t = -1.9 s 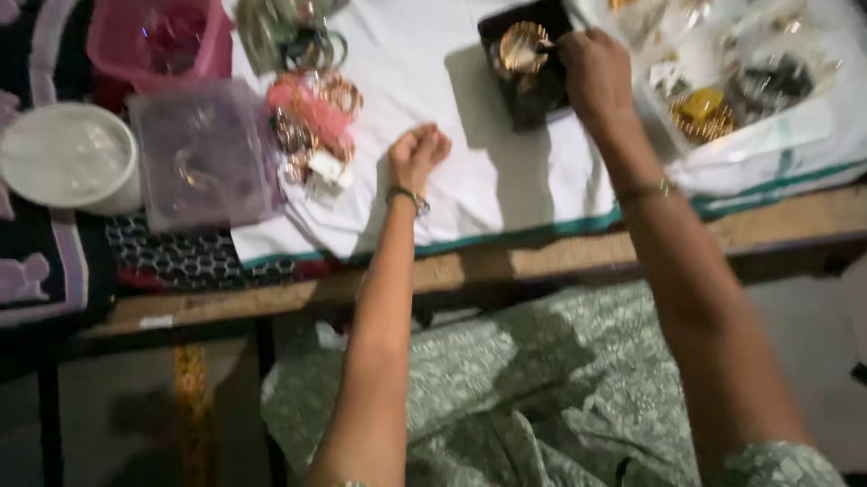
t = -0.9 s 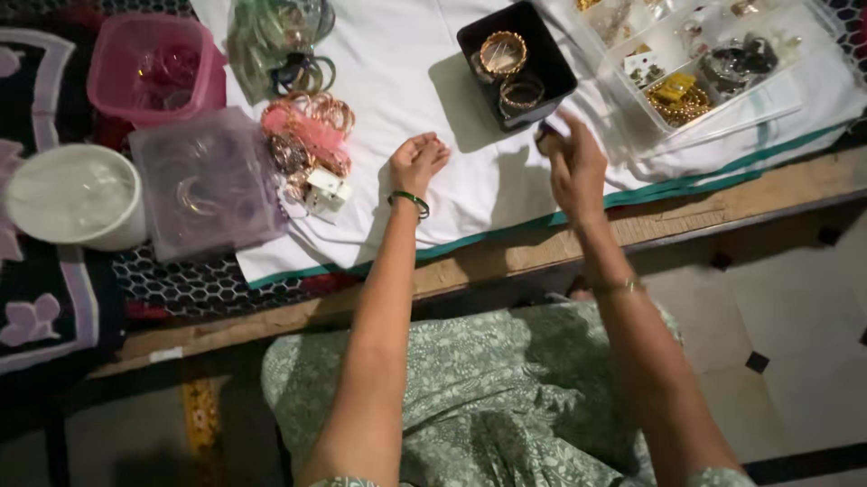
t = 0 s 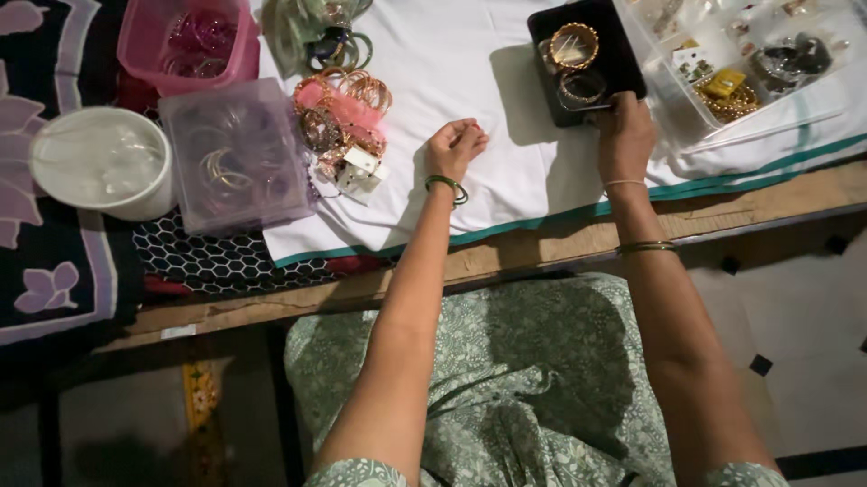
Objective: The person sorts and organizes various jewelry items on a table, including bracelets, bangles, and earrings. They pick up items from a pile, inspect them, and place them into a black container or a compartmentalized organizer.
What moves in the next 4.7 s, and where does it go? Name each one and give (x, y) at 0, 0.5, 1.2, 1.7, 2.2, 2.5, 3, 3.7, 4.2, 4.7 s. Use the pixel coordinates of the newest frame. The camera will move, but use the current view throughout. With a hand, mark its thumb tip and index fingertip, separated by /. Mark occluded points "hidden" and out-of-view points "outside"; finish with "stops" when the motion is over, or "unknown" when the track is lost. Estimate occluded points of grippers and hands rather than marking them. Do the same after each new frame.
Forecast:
black square container: (587, 61) (613, 54) stops
small dark hair clip: (520, 129) (492, 131) (498, 134) stops
bunch of rose-gold bangles: (364, 91) (364, 91) (382, 59) (420, 15) outside (445, 6) (438, 51) (419, 54) (437, 33) outside
left hand: (475, 128)/(475, 125) (447, 103)/(443, 87) (385, 104)/(385, 65) (392, 36)/(363, 2) (449, 34)/outside (404, 44)/(419, 29) (405, 108)/(436, 88) (398, 104)/(402, 91) (410, 57)/(397, 33) (455, 20)/outside
right hand: (589, 113)/(609, 106) (484, 160)/(489, 136) (494, 167)/(497, 141) (498, 166)/(499, 142) (498, 165)/(500, 140) (498, 165)/(499, 139) (498, 167)/(499, 140) (497, 166)/(499, 141) (498, 167)/(500, 141) (503, 162)/(502, 140)

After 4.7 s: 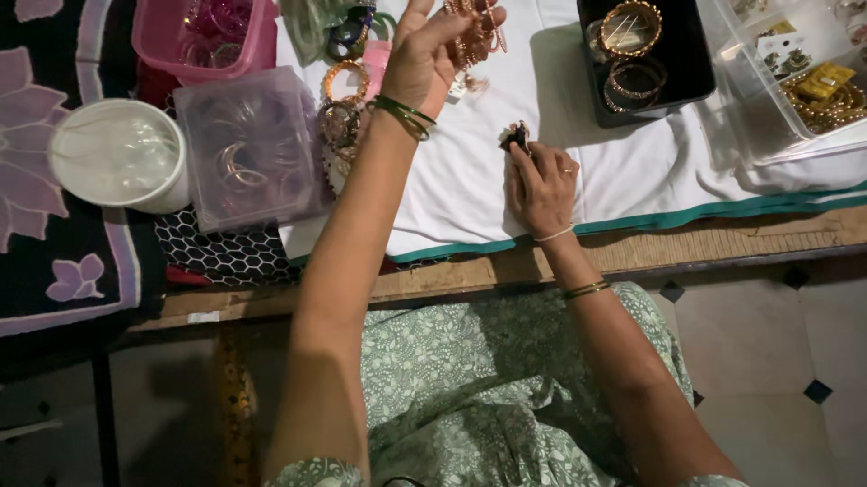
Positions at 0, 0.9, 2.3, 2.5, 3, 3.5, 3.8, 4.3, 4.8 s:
small dark hair clip: (515, 137) hidden hidden (513, 52) (534, 47) hidden hidden hidden (507, 24)
bunch of rose-gold bangles: (473, 27) (483, 29) (476, 66) (478, 69) (459, 60) (456, 64) (469, 67) (492, 58) (501, 70)
pair of thin peach bangles: (497, 27) (506, 16) (513, 110) (513, 110) (513, 110) (513, 85) (509, 42) hidden hidden
left hand: (458, 18)/outside (499, 40)/outside (489, 58)/(499, 26) (484, 61)/(492, 31) (473, 51)/(469, 30) (437, 37)/(450, 19) (451, 34)/(467, 19) (506, 61)/(499, 23) (500, 91)/(460, 20)
right hand: (515, 167)/(514, 145) (508, 52)/(512, 47) (509, 49)/(511, 38) (520, 41)/(521, 38) (552, 22)/(545, 29) (516, 93)/(523, 98) (537, 38)/(536, 48) (511, 71)/(512, 61) (521, 16)/(515, 13)

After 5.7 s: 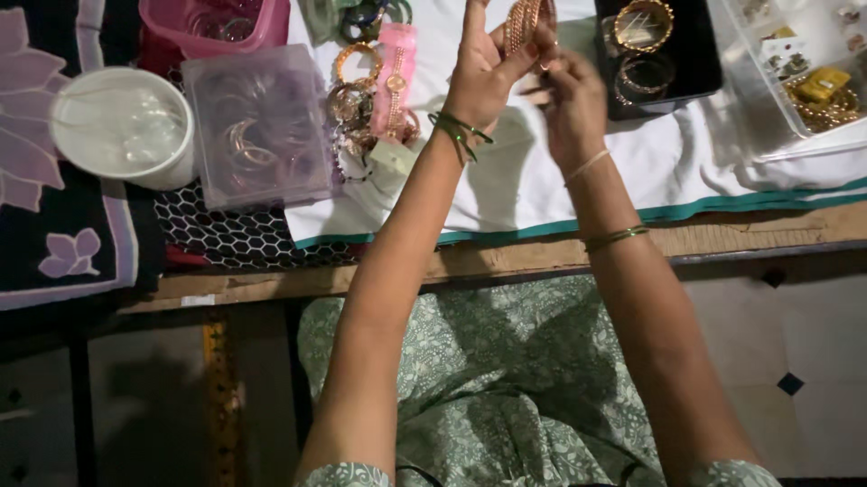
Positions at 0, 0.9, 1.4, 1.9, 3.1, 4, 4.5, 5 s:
bunch of rose-gold bangles: (526, 27) (536, 58) (503, 43) (498, 46) (596, 65) (630, 84) stops
small white earring card: (460, 75) (460, 75) (460, 75) (460, 75) (460, 75) (460, 75) (453, 81) (463, 93)
left hand: (539, 44)/outside (518, 57)/(520, 67) (494, 47)/(495, 58) (484, 49)/(482, 59) (591, 69)/(587, 47) (480, 117)/(464, 104) (460, 84)/(454, 89) (472, 101)/(468, 100)
right hand: (557, 56)/(546, 44) (590, 37)/(560, 45) (548, 73)/(547, 48) (540, 90)/(540, 74) (608, 74)/(609, 74) (664, 42)/(682, 49) (498, 120)/(495, 102) (494, 92)/(491, 82)

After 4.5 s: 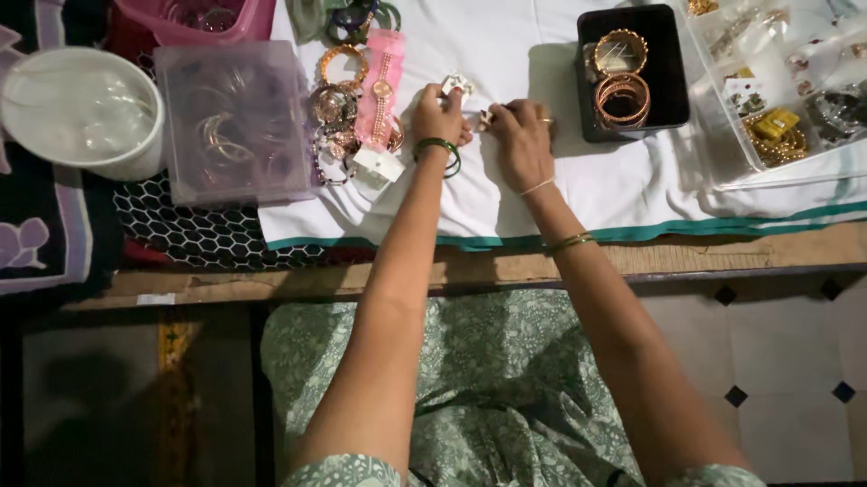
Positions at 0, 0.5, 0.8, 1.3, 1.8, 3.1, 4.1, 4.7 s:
small white earring card: (457, 87) (470, 99) (470, 99) (531, 60) (618, 48) (765, 80) (608, 57) hidden
left hand: (459, 90)/(451, 95) (470, 108)/(466, 106) (470, 111)/(466, 100) (465, 113)/(461, 98) (465, 105)/(461, 102) (463, 111)/(460, 105) (467, 110)/(463, 105) (472, 99)/(470, 98)
right hand: (497, 127)/(495, 110) (495, 100)/(492, 90) (482, 105)/(477, 82) (551, 57)/(550, 58) (643, 50)/(648, 41) (786, 89)/(790, 75) (628, 59)/(633, 51) (507, 100)/(507, 98)

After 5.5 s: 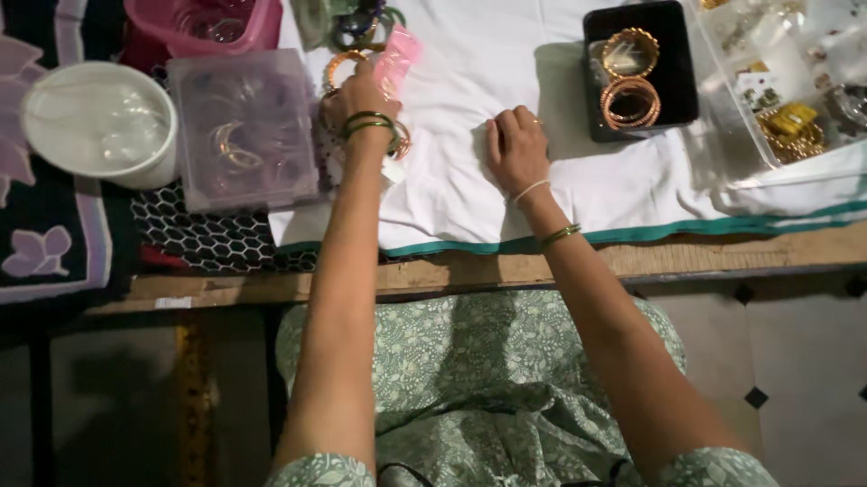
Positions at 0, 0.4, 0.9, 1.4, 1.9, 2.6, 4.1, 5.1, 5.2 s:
watch in pink packet: (393, 70) (410, 57) (479, 82) (495, 95) (507, 87) (502, 85) (619, 51) (605, 49) (606, 48)
left hand: (398, 104)/(370, 66) (395, 62)/(392, 60) (461, 85)/(468, 66) (480, 94)/(495, 68) (495, 92)/(478, 44) (488, 76)/(504, 61) (585, 68)/(590, 56) (495, 128)/(494, 124) (496, 128)/(495, 124)
right hand: (493, 126)/(498, 129) (504, 136)/(498, 122) (506, 40)/(494, 24) (538, 32)/(505, 64) (529, 17)/(526, 58) (531, 34)/(527, 46) (639, 59)/(656, 57) (656, 45)/(652, 47) (660, 40)/(656, 42)

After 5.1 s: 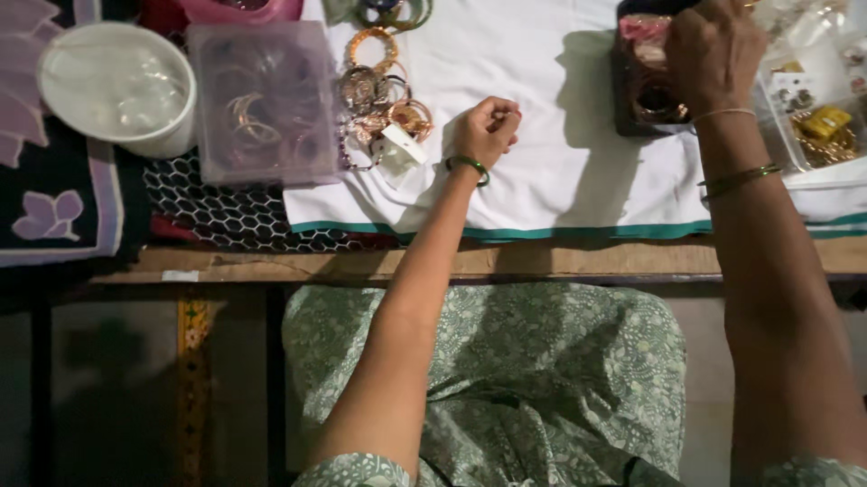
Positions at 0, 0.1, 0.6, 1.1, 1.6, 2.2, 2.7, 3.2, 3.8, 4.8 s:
white card with silver earrings: (401, 150) (401, 150) (401, 150) (410, 143) (466, 71) (470, 93) (474, 84) stops
left hand: (517, 116)/(516, 112) (518, 116)/(516, 112) (520, 115)/(520, 108) (421, 156)/(410, 124) (458, 73)/(455, 54) (462, 120)/(459, 80) (465, 120)/(459, 82) (467, 119)/(464, 94) (466, 122)/(462, 92) (471, 112)/(464, 95)
right hand: (692, 37)/(687, 39) (695, 32)/(691, 34) (661, 53)/(657, 36) (521, 119)/(532, 135) (522, 119)/(533, 133) (541, 125)/(543, 110) (487, 109)/(478, 106) (516, 68)/(510, 57) (498, 63)/(496, 55) (500, 63)/(493, 51)

